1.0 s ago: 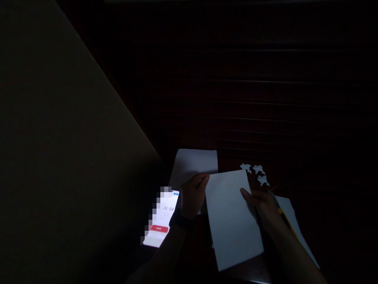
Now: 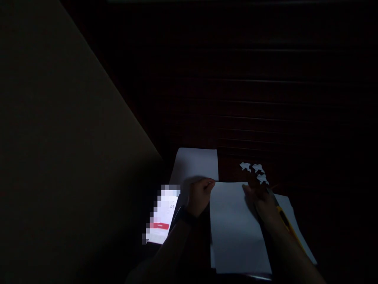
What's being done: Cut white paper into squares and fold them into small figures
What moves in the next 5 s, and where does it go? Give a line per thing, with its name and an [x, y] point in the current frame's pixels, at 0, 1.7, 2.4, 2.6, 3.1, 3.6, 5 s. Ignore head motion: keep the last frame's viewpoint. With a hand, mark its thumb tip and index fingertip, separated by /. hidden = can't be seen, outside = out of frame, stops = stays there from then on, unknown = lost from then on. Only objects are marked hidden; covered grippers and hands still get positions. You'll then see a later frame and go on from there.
folded white paper sheet: [238, 227] [230, 228] [231, 230] [231, 231] [231, 233] [234, 242] [233, 249]
left hand: [214, 183]/[217, 184] [212, 188]/[211, 185] [211, 189]/[211, 185] [211, 190]/[211, 186] [213, 192]/[212, 187] [215, 230]/[211, 231] [214, 233]/[209, 231]

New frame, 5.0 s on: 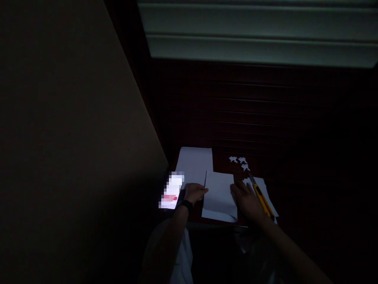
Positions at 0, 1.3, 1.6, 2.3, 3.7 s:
right hand: [236, 194]/[232, 186] [232, 187]/[230, 185] [234, 193]/[231, 190] [236, 205]/[232, 199] [235, 208]/[228, 201]

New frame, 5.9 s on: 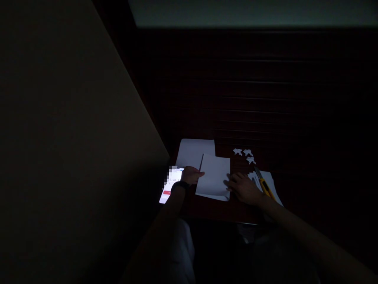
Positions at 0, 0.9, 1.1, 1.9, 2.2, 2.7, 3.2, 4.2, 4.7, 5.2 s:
folded white paper sheet: [214, 177] [213, 177] [213, 177] [213, 177] [213, 176] [214, 173] [221, 206] [220, 216] [216, 210] [215, 201]
left hand: [199, 168]/[197, 166] [203, 173]/[200, 176] [202, 174]/[199, 175] [203, 173]/[199, 175] [203, 173]/[200, 174] [205, 171]/[206, 174] [206, 179]/[204, 166] [216, 199]/[213, 196] [215, 189]/[213, 188] [211, 181]/[210, 182]
right hand: [231, 189]/[226, 183] [233, 192]/[227, 188] [231, 193]/[225, 187] [232, 194]/[226, 190] [236, 210]/[229, 208] [232, 176]/[230, 179] [233, 191]/[233, 196] [249, 191]/[249, 197] [230, 186]/[226, 188] [228, 173]/[228, 177]

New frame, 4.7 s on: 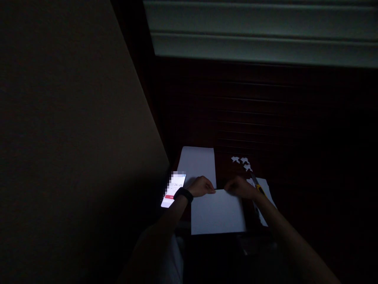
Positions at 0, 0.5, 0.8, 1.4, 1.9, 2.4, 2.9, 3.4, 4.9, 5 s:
folded white paper sheet: [217, 212] [215, 204] [220, 196] [213, 201] [216, 192] [213, 189] stops
left hand: [216, 193]/[214, 192] [212, 185]/[211, 187] [205, 181]/[202, 184] [202, 171]/[199, 177] [224, 207]/[225, 197] [228, 230]/[231, 214] [232, 230]/[233, 213] [232, 231]/[231, 212] [231, 211]/[232, 196] [227, 189]/[229, 177]
right hand: [230, 190]/[226, 191] [227, 178]/[228, 182] [231, 173]/[235, 178] [234, 191]/[238, 195] [231, 207]/[230, 217] [234, 209]/[230, 206] [233, 207]/[227, 203] [232, 197]/[232, 198] [233, 171]/[234, 170] [233, 171]/[235, 170]

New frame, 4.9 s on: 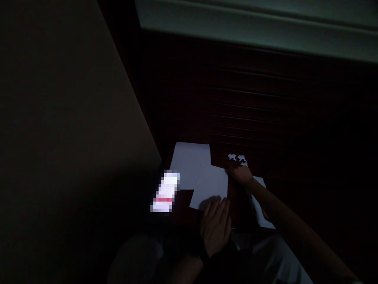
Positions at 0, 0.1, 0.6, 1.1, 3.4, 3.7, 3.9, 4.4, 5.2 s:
folded white paper sheet: [210, 189] [210, 190] [214, 189] [215, 189] [213, 197] [215, 193] [217, 195] [220, 225] [224, 224]
left hand: [230, 217]/[231, 199] [226, 192]/[228, 178] [224, 176]/[227, 167] [226, 177]/[226, 167] [234, 236]/[231, 217] [218, 229]/[226, 220] [210, 224]/[219, 214] [217, 220]/[223, 216] [200, 200]/[202, 195]
right hand: [231, 170]/[232, 169] [231, 170]/[232, 169] [232, 176]/[228, 175] [233, 186]/[229, 185] [231, 183]/[232, 188] [242, 187]/[240, 189] [255, 188]/[252, 191] [257, 223]/[248, 220] [283, 202]/[277, 196]

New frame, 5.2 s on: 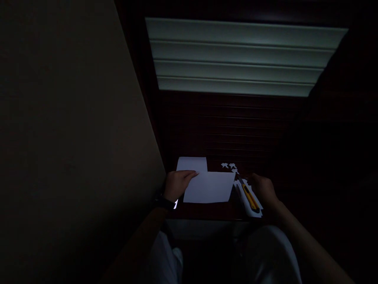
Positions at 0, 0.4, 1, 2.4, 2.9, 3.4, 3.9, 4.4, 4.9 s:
folded white paper sheet: [209, 187] [204, 182] [204, 183] [208, 202] [211, 200] [209, 198] [208, 199] [211, 199] [211, 194]
yellow utility knife: [249, 196] [249, 196] [249, 196] [248, 192] [241, 186] [231, 179] [231, 182] [233, 198] [234, 205]
thin grey pen: [239, 192] [238, 187] [216, 167] [219, 171] stops
left hand: [196, 175]/[197, 174] [190, 181]/[201, 176] [196, 189]/[204, 184] [211, 215]/[212, 202] [213, 196]/[209, 185] [215, 194]/[211, 183] [212, 194]/[210, 183] [212, 188]/[213, 185] [221, 193]/[224, 183]
right hand: [250, 183]/[248, 181] [240, 194]/[240, 195] [218, 171]/[219, 169] [244, 191]/[248, 190] [238, 182]/[240, 184] [227, 176]/[226, 178] [227, 182]/[226, 182] [237, 201]/[233, 195] [238, 207]/[234, 200]

